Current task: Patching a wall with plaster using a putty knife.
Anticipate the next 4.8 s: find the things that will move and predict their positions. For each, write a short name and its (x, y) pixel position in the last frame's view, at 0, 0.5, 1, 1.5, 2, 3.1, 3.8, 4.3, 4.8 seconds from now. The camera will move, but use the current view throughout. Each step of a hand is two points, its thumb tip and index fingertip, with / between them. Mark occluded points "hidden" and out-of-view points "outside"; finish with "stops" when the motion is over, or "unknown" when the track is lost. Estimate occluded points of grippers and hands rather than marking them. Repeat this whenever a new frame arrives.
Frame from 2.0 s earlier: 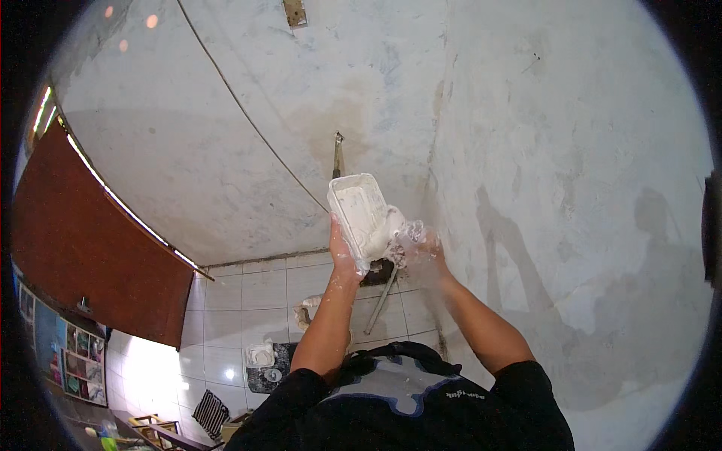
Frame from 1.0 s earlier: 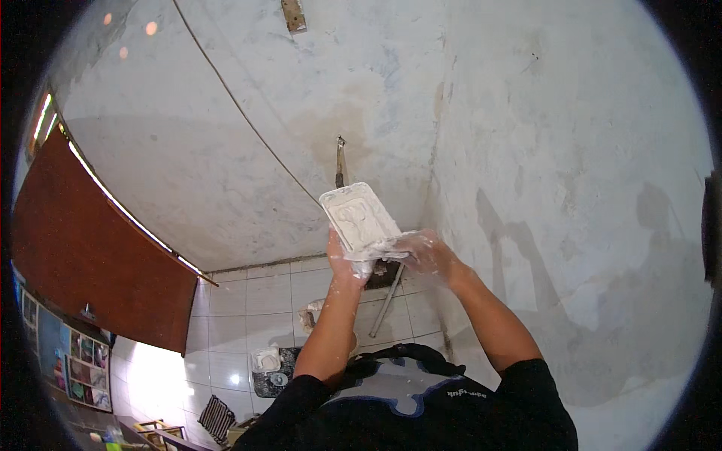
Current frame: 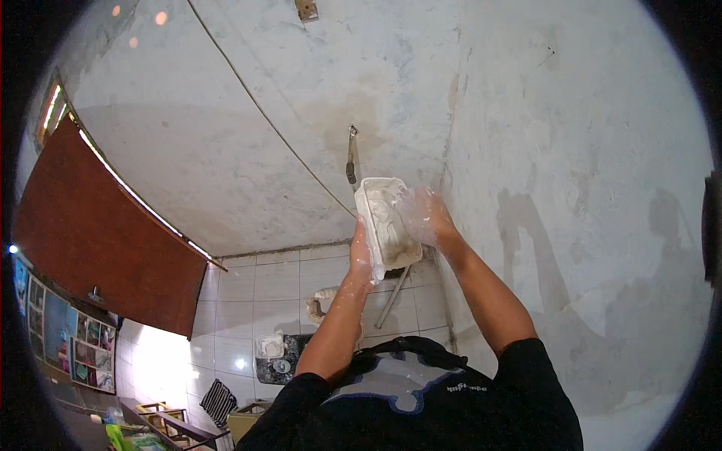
white plastic plaster tub: (388, 222) (383, 224) (378, 214) (366, 211) (361, 211) (339, 222) (369, 226) (410, 229) (408, 229)
plaster-covered red putty knife: (402, 211) (390, 214) (409, 203) (409, 215) (397, 234) (364, 241) (387, 222) (419, 237) (436, 198)
left hand: (358, 216)/(383, 210) (349, 217)/(378, 206) (342, 210)/(369, 197) (331, 209)/(355, 195) (333, 214)/(356, 200) (313, 224)/(334, 207) (342, 218)/(365, 211) (390, 218)/(413, 216) (386, 224)/(406, 213)
right hand: (402, 213)/(409, 194) (395, 223)/(394, 210) (409, 212)/(422, 200) (414, 225)/(417, 216) (397, 247)/(403, 238) (382, 252)/(376, 244) (391, 225)/(391, 216) (415, 226)/(412, 227) (443, 208)/(439, 205)

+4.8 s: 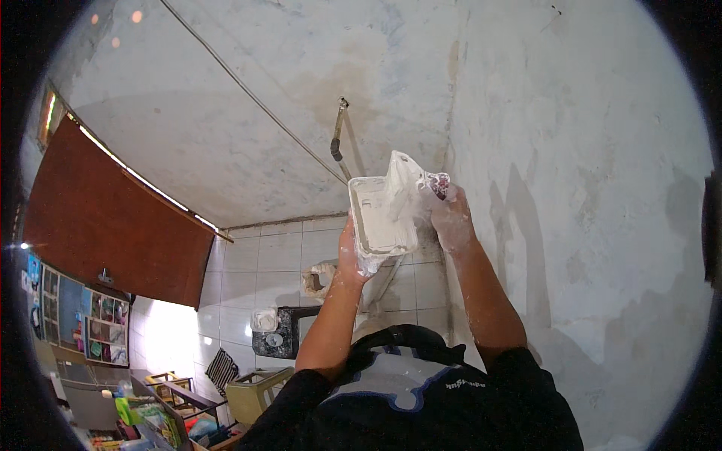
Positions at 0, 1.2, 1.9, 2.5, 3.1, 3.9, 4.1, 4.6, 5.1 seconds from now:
white plastic plaster tub: (380, 218) (368, 182) (358, 154) (358, 142) (307, 131) (305, 118) (308, 115) (307, 98) (304, 92)
plaster-covered red putty knife: (413, 184) (385, 212) (428, 145) (419, 129) (382, 87) (383, 92) (366, 92) (378, 55) (432, 39)
left hand: (355, 211)/(380, 199) (339, 176)/(360, 165) (329, 150)/(354, 141) (335, 135)/(356, 134) (285, 130)/(301, 126) (285, 117)/(300, 113) (286, 112)/(303, 109) (283, 99)/(299, 92) (280, 93)/(297, 86)
right hand: (420, 196)/(416, 192) (414, 232)/(393, 216) (444, 147)/(439, 139) (427, 134)/(424, 128) (379, 105)/(378, 95) (382, 96)/(385, 89) (368, 104)/(371, 95) (369, 73)/(373, 69) (424, 39)/(429, 39)

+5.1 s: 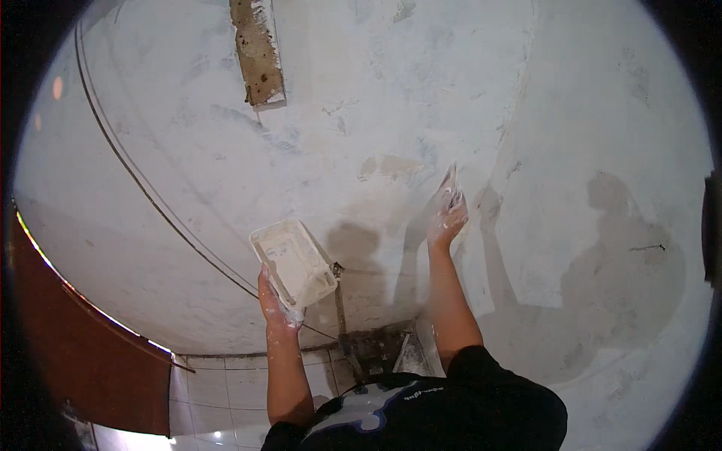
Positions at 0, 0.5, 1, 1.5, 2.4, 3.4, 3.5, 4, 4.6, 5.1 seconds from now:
white plastic plaster tub: (293, 264) (298, 265) (282, 275) (264, 279) (278, 278) (251, 288) (254, 281) (258, 284) (249, 285) (248, 282)
plaster-covered red putty knife: (450, 189) (375, 215) (366, 194) (427, 171) (367, 188) (319, 219) (313, 233) (341, 154) (379, 104) (304, 261)
left hand: (262, 266)/(281, 251) (265, 267)/(283, 250) (252, 281)/(269, 262) (235, 286)/(249, 267) (247, 282)/(263, 264) (222, 297)/(235, 277) (225, 291)/(239, 269) (224, 295)/(239, 267) (219, 299)/(233, 273) (221, 292)/(238, 269)
right hand: (442, 191)/(444, 188) (385, 231)/(383, 220) (353, 222)/(354, 207) (415, 185)/(421, 176) (366, 217)/(365, 203) (315, 236)/(310, 227) (314, 245)/(307, 235) (330, 183)/(327, 163) (378, 135)/(383, 116) (318, 259)/(315, 259)

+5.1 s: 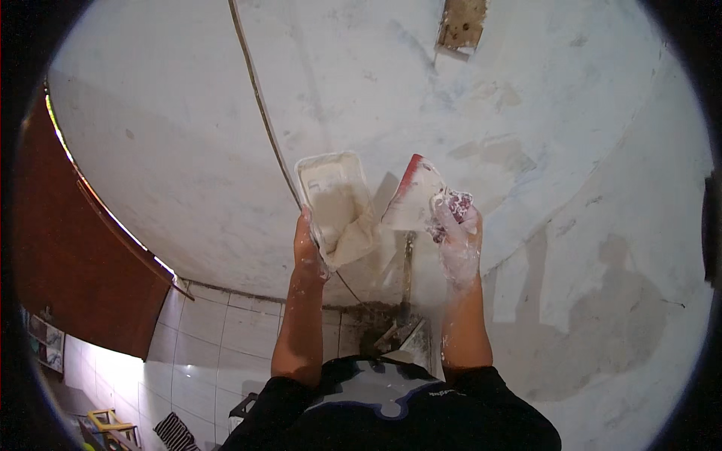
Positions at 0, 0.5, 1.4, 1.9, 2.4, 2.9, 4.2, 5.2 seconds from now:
white plastic plaster tub: (337, 209) (334, 212) (347, 202) (321, 191) (339, 187) (358, 183) (371, 142) (395, 115)
plaster-covered red putty knife: (424, 200) (378, 232) (501, 154) (426, 154) (478, 107) (498, 89) (557, 80) (472, 130)
left hand: (304, 206)/(330, 193) (312, 211)/(335, 201) (320, 199)/(340, 186) (289, 191)/(316, 179) unknown
right hand: (441, 201)/(436, 202) (389, 240)/(387, 235) (497, 175)/(495, 169) (432, 177)/(438, 170) (462, 124)/(470, 121) (499, 121)/(497, 102) (550, 99)/(550, 80) (463, 162)/(464, 145)

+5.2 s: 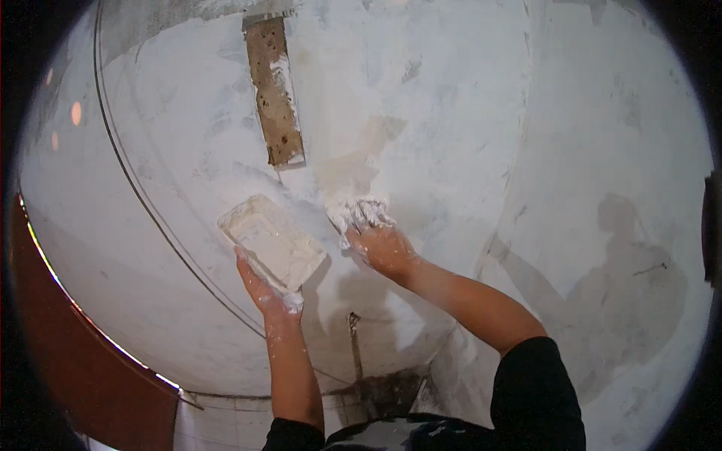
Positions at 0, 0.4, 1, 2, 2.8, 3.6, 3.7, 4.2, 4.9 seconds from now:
white plastic plaster tub: (272, 244) (273, 216) (254, 195) (264, 176) (257, 179) (257, 194) (259, 194) (281, 201) (269, 207)
plaster-covered red putty knife: (357, 213) (401, 98) (413, 80) (409, 7) outside (300, 195) (304, 203) (322, 213) (308, 160)
left hand: (237, 250)/(256, 228) (230, 220)/(257, 193) (203, 201)/(237, 166) (211, 179)/(247, 148) (199, 172)/(246, 141) (215, 201)/(246, 175) (220, 198)/(249, 176) (249, 186)/(280, 173) (230, 196)/(260, 179)
right hand: (358, 246)/(354, 230) (412, 125)/(409, 105) (426, 103)/(419, 89) (424, 28)/(419, 14) outside (320, 188)/(293, 163) (332, 195)/(300, 181) (320, 216)/(321, 200) (309, 140)/(301, 141)

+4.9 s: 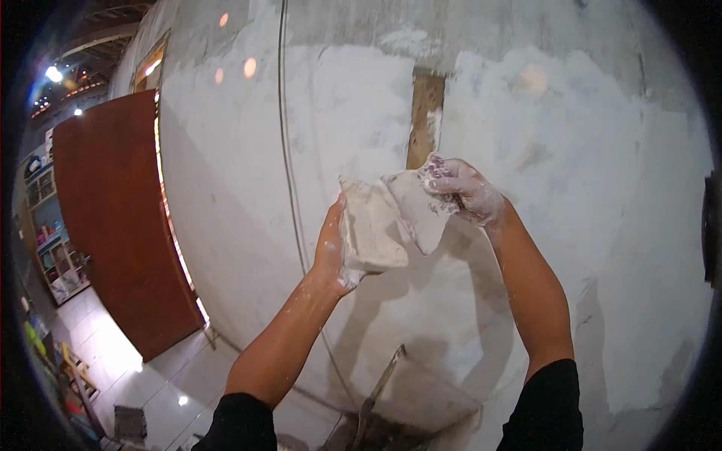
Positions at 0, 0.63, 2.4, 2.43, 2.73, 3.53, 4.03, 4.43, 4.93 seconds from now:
white plastic plaster tub: (371, 225) (365, 172) (354, 172) (354, 173) (351, 174) (351, 176) (349, 177) (365, 180) (374, 182)
plaster-covered red putty knife: (422, 201) (434, 67) (429, 68) (430, 68) (435, 74) (469, 66) (464, 63) (487, 94) (460, 62)
left hand: (342, 198)/(375, 199) (341, 149)/(376, 153) (331, 152)/(364, 155) (331, 153)/(364, 156) (330, 154)/(362, 159) (329, 155)/(361, 161) (326, 157)/(357, 162) (341, 159)/(371, 164) (349, 160)/(383, 165)
right hand: (429, 183)/(422, 181) (457, 73)/(446, 67) (445, 64)/(433, 54) (447, 69)/(434, 59) (453, 75)/(442, 69) (467, 52)/(469, 42) (487, 77)/(473, 67) (517, 117)/(504, 114) (474, 62)/(463, 57)

